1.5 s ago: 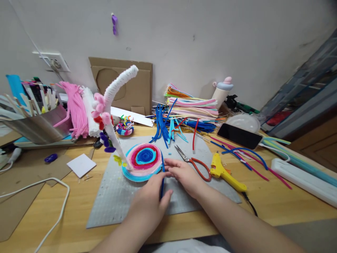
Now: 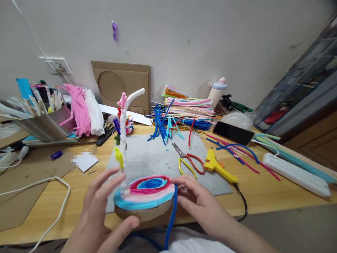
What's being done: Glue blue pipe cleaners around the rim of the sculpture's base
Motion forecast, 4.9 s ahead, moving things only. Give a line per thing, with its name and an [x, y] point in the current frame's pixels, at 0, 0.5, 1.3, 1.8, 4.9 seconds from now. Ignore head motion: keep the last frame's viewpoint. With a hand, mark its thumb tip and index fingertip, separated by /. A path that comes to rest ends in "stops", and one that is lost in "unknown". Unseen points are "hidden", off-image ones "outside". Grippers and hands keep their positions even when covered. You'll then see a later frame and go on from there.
pipe cleaner sculpture with round base: [143, 190] [145, 182] [147, 180] [148, 183] hidden
long blue pipe cleaner: [170, 226] [168, 221] [160, 219] [163, 225] hidden
yellow hot glue gun: [217, 167] [217, 167] [256, 168] [216, 203] [216, 199]
left hand: [128, 208]/[125, 179] [128, 208]/[145, 198] [139, 202]/[150, 192] [142, 210]/[154, 203] unknown
right hand: [176, 196]/[168, 182] [234, 172]/[230, 158] [238, 174]/[232, 168] [218, 212]/[205, 215] [208, 201]/[207, 198]

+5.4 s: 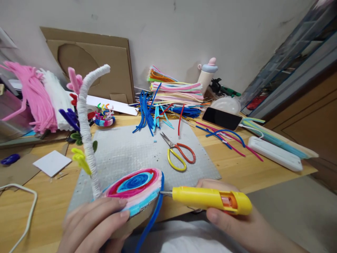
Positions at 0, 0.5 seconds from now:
yellow hot glue gun: [210, 200] [203, 208]
right hand: [201, 208]/[200, 210] [203, 225]/[191, 219]

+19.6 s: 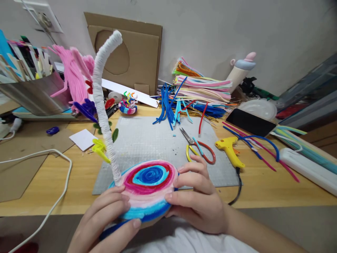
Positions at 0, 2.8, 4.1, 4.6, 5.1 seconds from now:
pipe cleaner sculpture with round base: [143, 182] [142, 181] [153, 162] [157, 163] [154, 163]
long blue pipe cleaner: [149, 217] [152, 213] [161, 156] [163, 158] [160, 172]
left hand: [120, 225]/[136, 223] [117, 221]/[132, 223] [138, 173]/[152, 164] [142, 172]/[157, 162] [144, 181]/[168, 171]
right hand: [168, 209]/[168, 204] [208, 142]/[210, 164] [183, 167]/[170, 154] [190, 178]/[182, 152] [177, 177]/[166, 171]

